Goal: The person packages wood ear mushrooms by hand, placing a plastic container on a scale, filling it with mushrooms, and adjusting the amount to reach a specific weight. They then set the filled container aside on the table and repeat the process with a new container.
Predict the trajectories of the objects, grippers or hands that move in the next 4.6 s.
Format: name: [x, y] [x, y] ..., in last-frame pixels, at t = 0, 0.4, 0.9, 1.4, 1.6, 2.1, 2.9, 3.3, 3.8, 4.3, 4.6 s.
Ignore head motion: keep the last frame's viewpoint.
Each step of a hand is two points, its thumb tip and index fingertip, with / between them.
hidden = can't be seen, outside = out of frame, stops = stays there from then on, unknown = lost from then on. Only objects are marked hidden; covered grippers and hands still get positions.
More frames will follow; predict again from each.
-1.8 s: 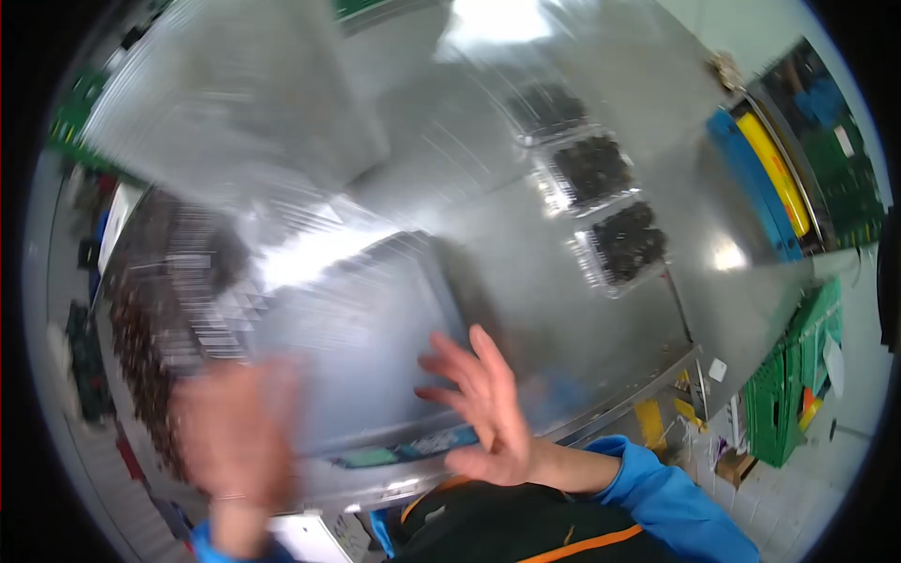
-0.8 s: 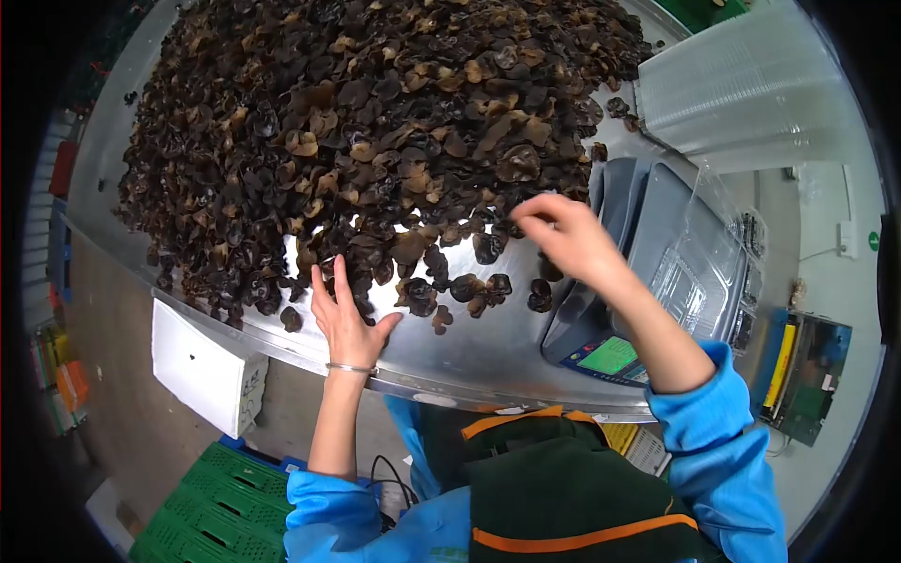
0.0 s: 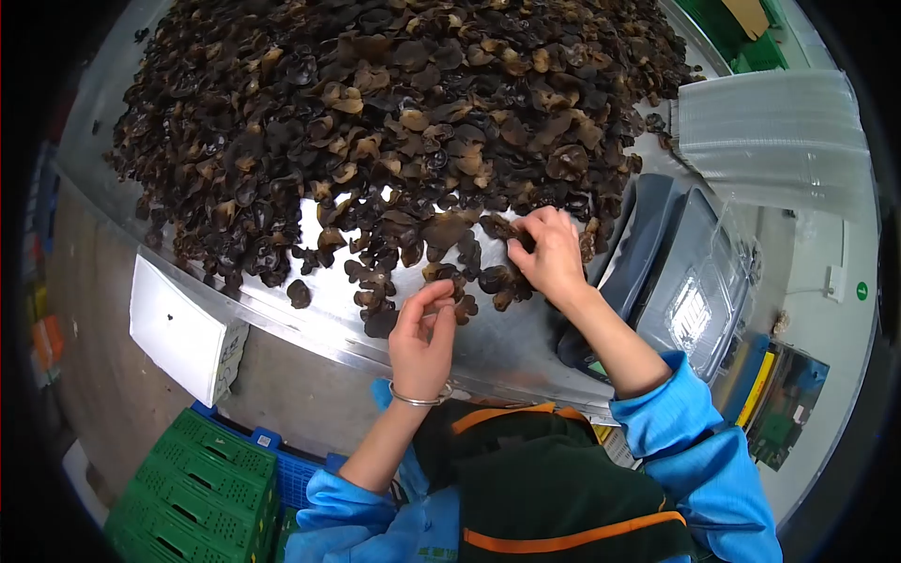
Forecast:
handful of wood ear mushrooms: hidden hidden hidden [488, 223] [535, 217] [709, 321] [691, 316] stops
wood ear mushroom piece: [442, 276] [426, 327] hidden hidden hidden hidden hidden hidden hidden hidden hidden
large wood ear mushroom piece: hidden hidden hidden hidden hidden hidden [535, 299] [541, 284] [685, 332] [691, 307] [691, 307]
left hand: [449, 305]/[444, 281] [390, 311]/[418, 288] [237, 311]/[221, 281] [508, 258]/[487, 181] [576, 274]/[563, 172] [722, 346]/[756, 317] [547, 369]/[554, 347] [544, 318]/[556, 283] [688, 346]/[718, 331] [563, 323]/[583, 282] [525, 306]/[535, 289]
right hand: [515, 246]/[517, 229] [460, 346]/[442, 304] [588, 214]/[597, 181] [512, 171]/[483, 193] [617, 172]/[574, 170] [754, 326]/[737, 312] [743, 366]/[743, 351] [738, 329]/[747, 310] [738, 319]/[742, 307] [748, 373]/[748, 363] [756, 370]/[758, 359]

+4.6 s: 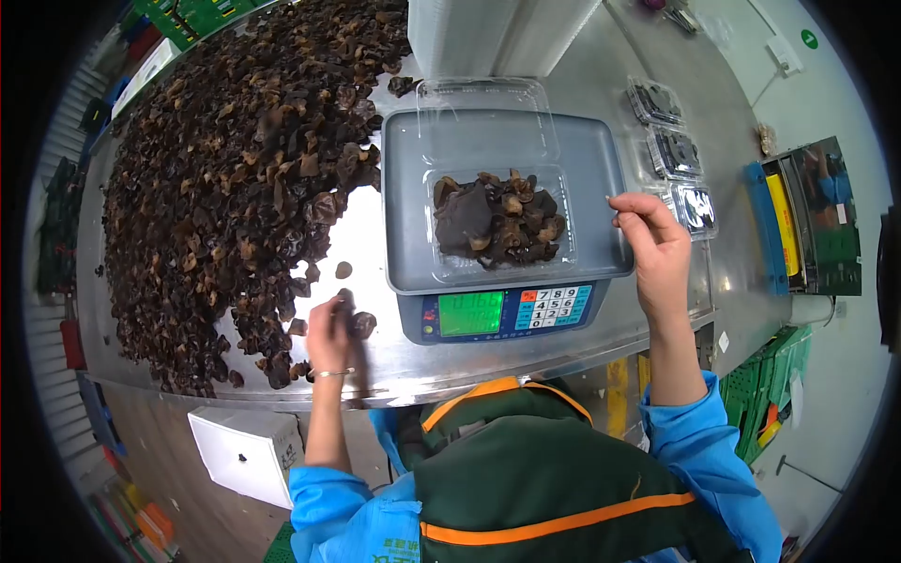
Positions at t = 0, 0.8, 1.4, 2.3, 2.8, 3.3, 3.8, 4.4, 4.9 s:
clear plastic clamshell container: [497, 211] [494, 216] [499, 229] [702, 262] [697, 250] stops
clear plastic clamshell container: hidden hidden hidden hidden outside [516, 226] [510, 215] stops
handful of wood ear mushrooms: [498, 220] [498, 220] [503, 224] [703, 262] [699, 251] stops
handful of wood ear mushrooms: hidden hidden hidden hidden hidden hidden hidden [273, 229] [527, 218]
left hand: [335, 317]/[333, 300] [433, 238]/[425, 189] [440, 268]/[427, 256] outside outside [353, 367]/[314, 340] [277, 331]/[222, 299] [275, 275]/[250, 201] [495, 265]/[535, 182]
right hand: [624, 214]/[616, 198] [549, 111]/[550, 112] [579, 266]/[576, 255] [685, 282]/[707, 262] [696, 234]/[709, 195] [562, 194]/[559, 180] [293, 204]/[323, 186] [253, 171]/[268, 198] [552, 215]/[553, 197]

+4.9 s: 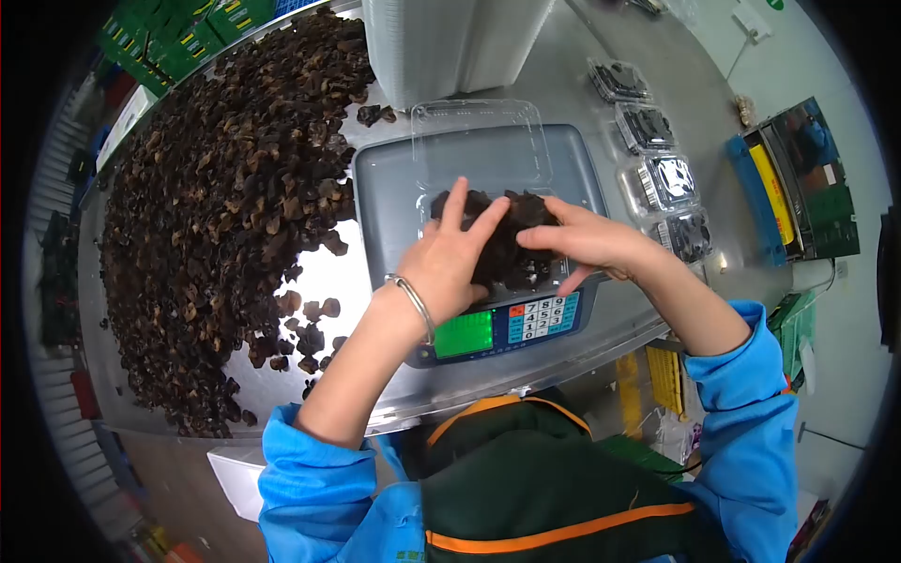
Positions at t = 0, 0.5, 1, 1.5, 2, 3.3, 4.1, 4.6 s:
clear plastic clamshell container: [493, 236] [493, 236] [493, 236] [493, 236] [493, 236] [501, 229] [697, 289] [700, 283]
handful of wood ear mushrooms: [500, 239] [488, 239] [488, 239] [488, 239] [488, 239] [508, 228] [699, 288] [699, 282]
left hand: [474, 290]/[502, 204] [360, 359]/[324, 329] [287, 363]/[281, 354] [265, 330]/[258, 331] [237, 326]/[241, 320] [460, 288]/[443, 274] outside outside
right hand: [522, 235]/[524, 214] [646, 231]/[638, 219] [605, 238]/[600, 223] [568, 258]/[566, 236] [628, 145]/[610, 133] [588, 274]/[586, 262] [718, 289]/[731, 296] [715, 288]/[731, 300]

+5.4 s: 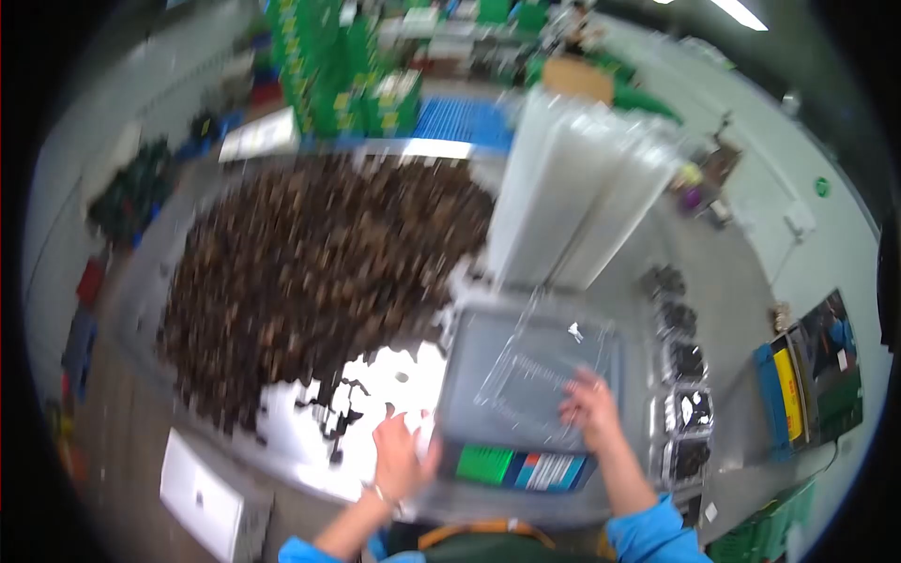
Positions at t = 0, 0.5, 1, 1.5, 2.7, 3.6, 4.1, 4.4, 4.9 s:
clear plastic clamshell container: [542, 394] [518, 385] stops
handful of wood ear mushrooms: hidden hidden [325, 355] [538, 404] [517, 393] stops
wood ear mushroom piece: hidden hidden hidden hidden [509, 382] [548, 409] stops
left hand: [436, 451]/[433, 422] [325, 408]/[283, 371] [327, 368]/[319, 333] [525, 428]/[542, 385] [493, 389]/[501, 366] [534, 412]/[536, 398] [539, 415]/[541, 397] [544, 416]/[545, 398] [541, 403]/[543, 394]
right hand: [579, 389]/[582, 375] [408, 338]/[421, 322] [325, 322]/[326, 336] [550, 392]/[550, 384] [553, 386]/[553, 372] [556, 421]/[553, 399] [551, 427]/[553, 403] [553, 426]/[557, 403] [553, 422]/[560, 401]

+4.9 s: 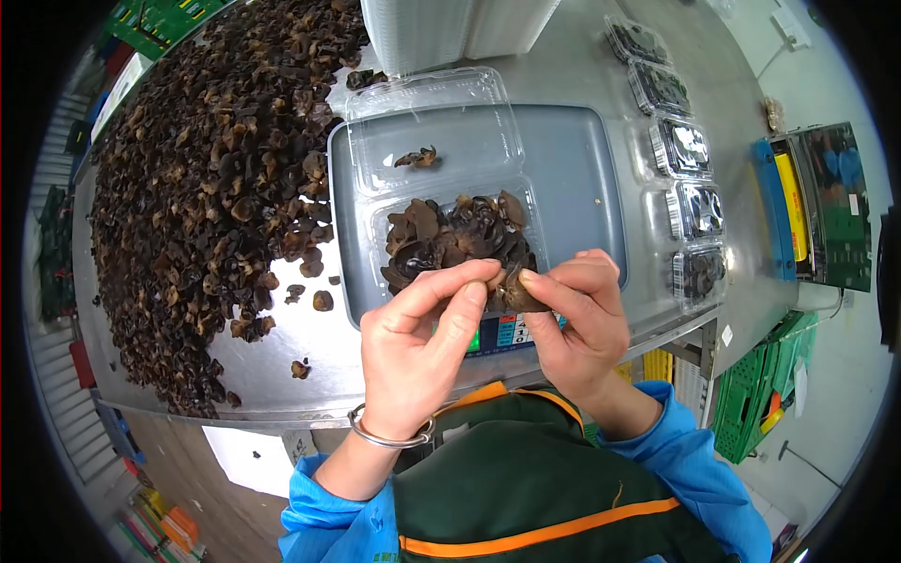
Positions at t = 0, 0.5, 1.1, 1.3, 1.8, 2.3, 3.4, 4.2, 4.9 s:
wood ear mushroom piece: [512, 289] [495, 262] hidden hidden hidden hidden hidden hidden hidden
left hand: [487, 293]/[488, 271] [403, 245]/[413, 247] [362, 327]/[353, 300] [415, 302]/[414, 273] [445, 309]/[440, 284] [447, 347]/[457, 320] [382, 246]/[394, 225] [402, 261]/[393, 250] [398, 274]/[393, 247]
right hand: [522, 307]/[525, 278] [507, 280]/[499, 249] [447, 189]/[440, 180] [482, 273]/[464, 264] [480, 303]/[464, 288] [486, 320]/[479, 298] [490, 272]/[480, 258] [456, 294]/[463, 280] [470, 308]/[479, 292]

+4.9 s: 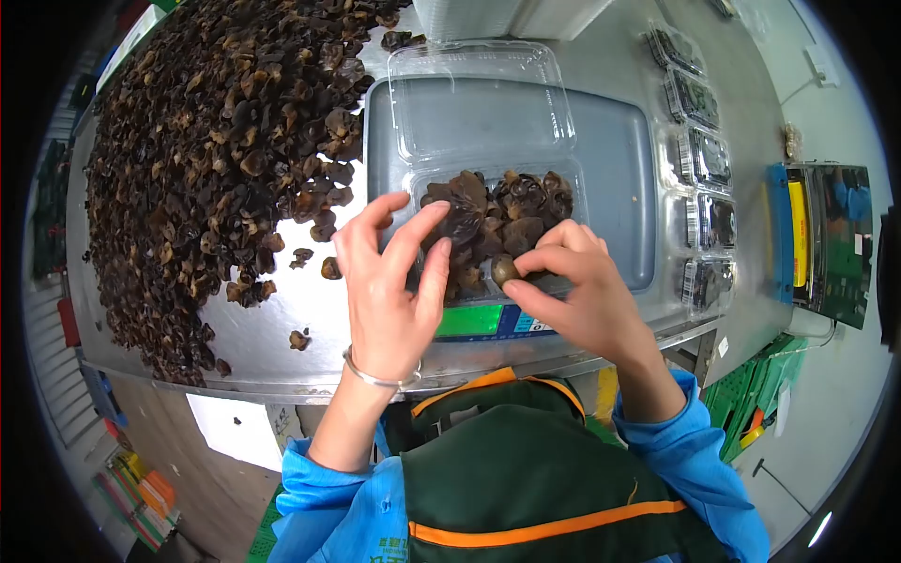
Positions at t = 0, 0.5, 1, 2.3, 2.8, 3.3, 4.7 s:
small wood ear mushroom piece: [504, 270] [530, 291] [532, 291] hidden hidden hidden hidden
left hand: [446, 247]/[445, 217] [512, 303]/[516, 269] [511, 306]/[517, 276] [309, 325]/[285, 314] [341, 289]/[334, 265] [520, 281]/[538, 249] [493, 307]/[491, 283]
right hand: [513, 292]/[524, 276] [539, 312]/[538, 290] [539, 317]/[542, 294] [561, 428]/[558, 421] [536, 452]/[516, 441] [549, 416]/[534, 413] [603, 131]/[598, 114]

